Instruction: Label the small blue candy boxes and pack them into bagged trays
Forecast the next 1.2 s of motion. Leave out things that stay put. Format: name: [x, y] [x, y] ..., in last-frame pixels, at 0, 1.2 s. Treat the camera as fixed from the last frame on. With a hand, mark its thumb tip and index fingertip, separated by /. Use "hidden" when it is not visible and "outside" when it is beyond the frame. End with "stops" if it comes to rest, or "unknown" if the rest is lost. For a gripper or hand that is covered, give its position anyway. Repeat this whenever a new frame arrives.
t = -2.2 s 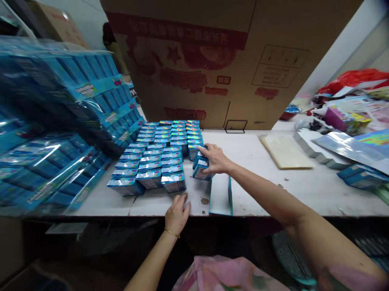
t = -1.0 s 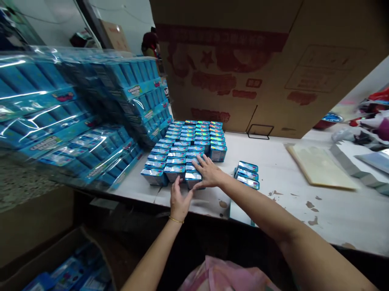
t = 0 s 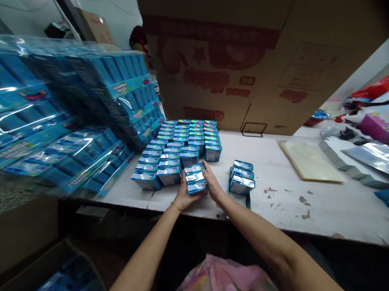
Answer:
bunch of small blue candy boxes: [195, 179] [239, 199]
left hand: [203, 195]/[188, 170] [249, 205]/[245, 189]
right hand: [203, 172]/[203, 160] [252, 198]/[253, 181]

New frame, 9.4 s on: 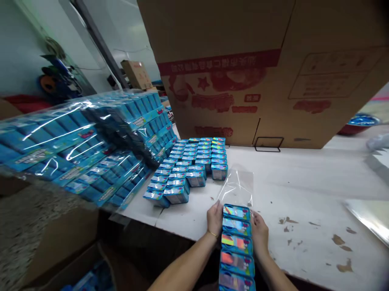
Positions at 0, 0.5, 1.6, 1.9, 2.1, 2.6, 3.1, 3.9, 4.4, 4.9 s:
bunch of small blue candy boxes: [236, 272] [234, 282] stops
clear plastic bag: [237, 189] [242, 192] [243, 189] [245, 191] [243, 197] [244, 191] [240, 191] [242, 199] [242, 202] [237, 214]
right hand: [250, 214]/[249, 210] [256, 227]/[256, 211] [255, 217]/[255, 207] [256, 209]/[253, 209] [256, 214]/[254, 216] [255, 224]/[253, 226] [254, 224]/[253, 225] [254, 238]/[254, 243] [256, 246]/[258, 255] [258, 265]/[259, 274]

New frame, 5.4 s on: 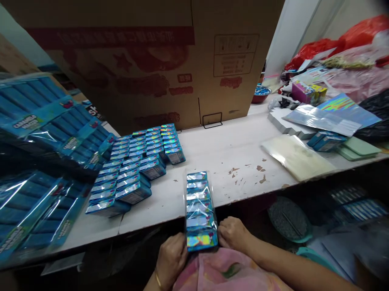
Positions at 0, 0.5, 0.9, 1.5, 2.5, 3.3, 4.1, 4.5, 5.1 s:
bunch of small blue candy boxes: [197, 186] [195, 178] [194, 178] [191, 180] [201, 190] [194, 196] outside outside hidden
bunch of small blue candy boxes: [201, 223] [168, 199] [167, 194] [165, 196] [170, 202] [161, 211] outside outside hidden
blue cardboard display tray: [199, 207] [187, 199] [184, 196] [180, 199] [186, 206] [173, 220] outside outside hidden
clear plastic bag: [199, 204] [182, 190] [183, 187] [181, 188] [187, 196] [182, 202] outside outside hidden
left hand: [185, 238]/[185, 241] [152, 201]/[154, 205] [153, 211]/[154, 207] [146, 207]/[152, 208] [159, 213]/[161, 204] [142, 207]/[145, 211] unknown
right hand: [219, 232]/[223, 236] [163, 230]/[169, 232] [211, 169]/[208, 168] [205, 170]/[206, 174] [213, 186]/[208, 187] [207, 185]/[214, 187] outside [49, 198]/[46, 202] [279, 168]/[283, 163]

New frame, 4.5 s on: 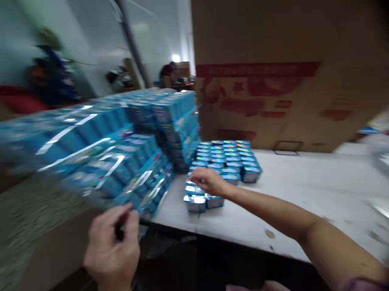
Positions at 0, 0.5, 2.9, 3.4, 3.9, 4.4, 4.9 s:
stack of clear plastic bags: [381, 207] outside outside stops
small stack of white tray blanks: hidden hidden [368, 169] [323, 183] [328, 190] stops
left hand: [136, 214]/[126, 202] [295, 283]/[293, 275] [362, 265]/[353, 240] outside/[299, 281] outside/[283, 287] [279, 263]/[279, 245] [298, 251]/[294, 252]
right hand: [191, 180]/[187, 182] outside [350, 178]/[344, 177] [326, 218]/[314, 194] unknown

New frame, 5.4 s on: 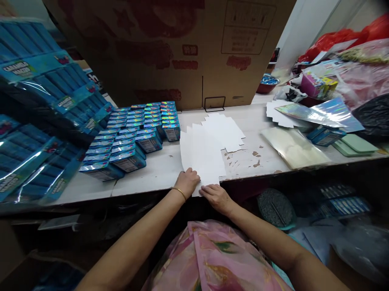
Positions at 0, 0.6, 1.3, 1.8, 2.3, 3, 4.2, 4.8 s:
single white and blue tray blank: [202, 155] [200, 158] [197, 154] [196, 151] [196, 152] [196, 153] [193, 186] [194, 185]
left hand: [197, 178]/[194, 183] [199, 176]/[195, 180] [202, 174]/[200, 178] [199, 176]/[201, 178] [198, 170]/[200, 166] [204, 176]/[204, 174] [177, 166]/[181, 161] [182, 165]/[185, 166]
right hand: [206, 196]/[199, 191] [216, 174]/[213, 176] [212, 183]/[204, 179] [213, 174]/[212, 159] [213, 175]/[215, 158] [212, 176]/[210, 159] [206, 162]/[199, 151] [204, 162]/[194, 149]

